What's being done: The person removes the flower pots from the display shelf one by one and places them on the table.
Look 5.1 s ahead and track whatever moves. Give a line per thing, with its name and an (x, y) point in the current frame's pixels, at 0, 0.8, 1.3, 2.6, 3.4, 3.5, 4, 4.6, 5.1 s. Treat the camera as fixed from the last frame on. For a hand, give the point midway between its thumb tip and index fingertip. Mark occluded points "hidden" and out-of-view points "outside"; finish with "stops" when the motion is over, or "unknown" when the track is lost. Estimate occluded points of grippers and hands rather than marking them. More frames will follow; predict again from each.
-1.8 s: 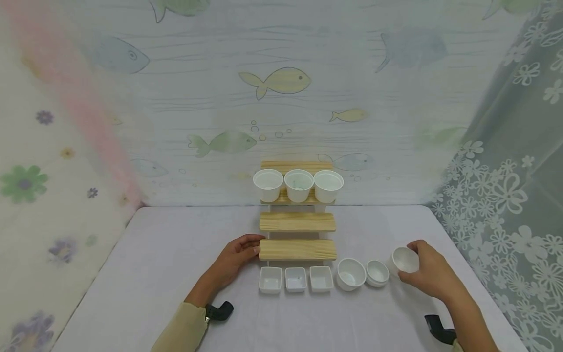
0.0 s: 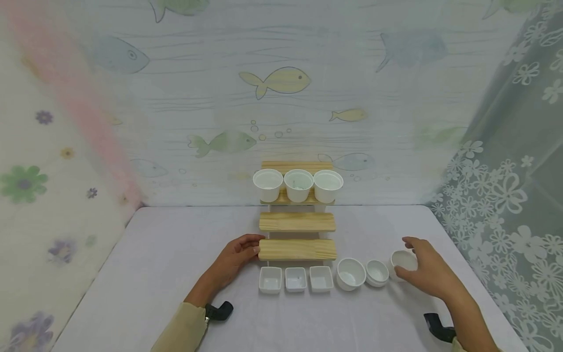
right hand: (396, 253) (384, 222) (375, 210) (353, 197) (343, 191) (342, 191) (335, 188) (330, 186) (327, 186)

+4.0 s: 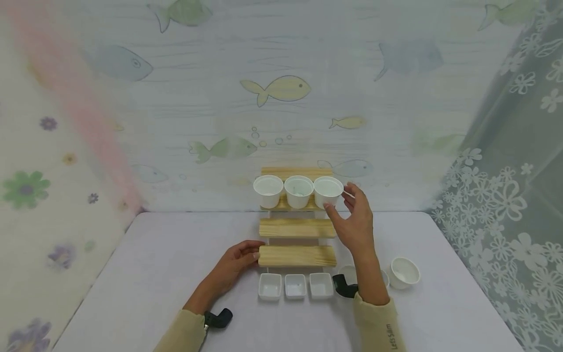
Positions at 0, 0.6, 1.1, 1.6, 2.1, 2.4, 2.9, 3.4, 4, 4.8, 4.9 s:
round white flower pot: (328, 192) (328, 191) (328, 191) (329, 191) (331, 191) (333, 190) (330, 194) (326, 198) (310, 210) (284, 236) (282, 241)
right hand: (335, 194) (330, 192) (327, 192) (327, 193) (330, 193) (332, 194) (330, 196) (325, 201) (309, 211) (281, 237) (279, 241)

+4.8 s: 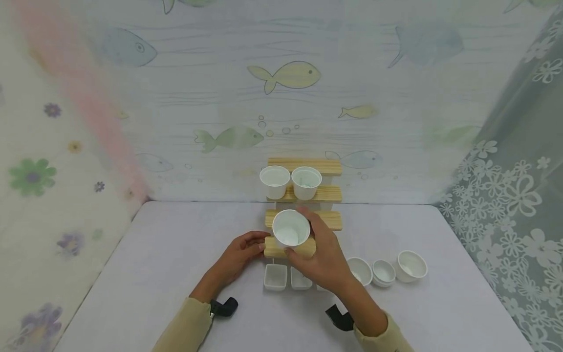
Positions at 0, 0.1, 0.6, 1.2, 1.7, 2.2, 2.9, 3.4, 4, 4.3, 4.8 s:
round white flower pot: (291, 229) (288, 234) (282, 252) (274, 275) (269, 287) (265, 294) (263, 303) stops
right hand: (288, 230) (286, 234) (277, 251) (267, 276) (263, 288) (260, 295) (259, 303) stops

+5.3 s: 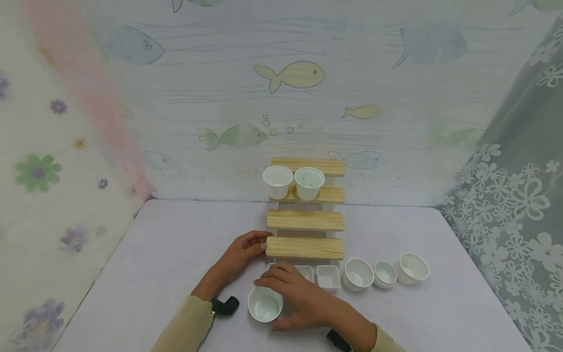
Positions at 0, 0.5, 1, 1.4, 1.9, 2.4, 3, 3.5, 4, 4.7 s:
left hand: (267, 240) (267, 240) (267, 240) (271, 255) (271, 257) (271, 256) (271, 256) (267, 246) (267, 246) (272, 262)
right hand: (258, 307) (263, 284) (280, 251) (307, 240) (322, 215) (327, 204) (321, 196) (313, 187) (312, 187) (319, 199)

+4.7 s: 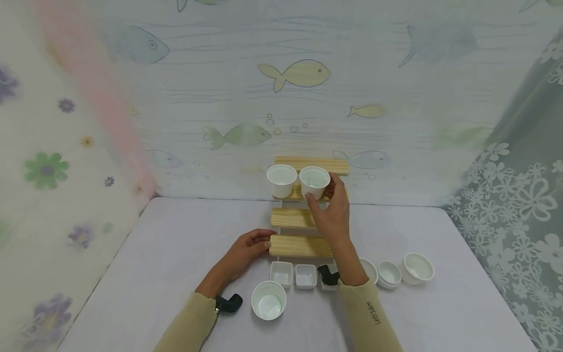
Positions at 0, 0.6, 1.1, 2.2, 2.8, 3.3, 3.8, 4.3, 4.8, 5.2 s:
round white flower pot: (314, 182) (315, 186) (315, 193) (307, 209) (308, 220) (309, 234) (313, 248) (315, 259) (316, 269) (308, 273)
right hand: (314, 183) (315, 189) (315, 196) (307, 213) (306, 221) (307, 232) (310, 244) (310, 256) (311, 268) (303, 272)

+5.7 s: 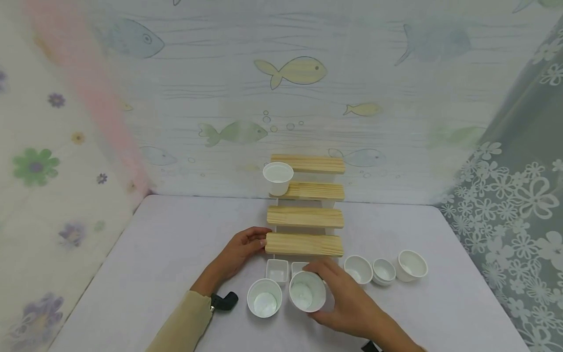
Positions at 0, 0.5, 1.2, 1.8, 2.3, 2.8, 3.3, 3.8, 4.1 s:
round white flower pot: (307, 291) (304, 293) (295, 290) (294, 290) (285, 271) (288, 279) stops
left hand: (267, 237) (267, 236) (266, 231) (266, 230) (265, 216) (265, 221) stops
right hand: (301, 294) (298, 295) (291, 290) (290, 288) (282, 271) (285, 278) (282, 278) (287, 261) (292, 253)

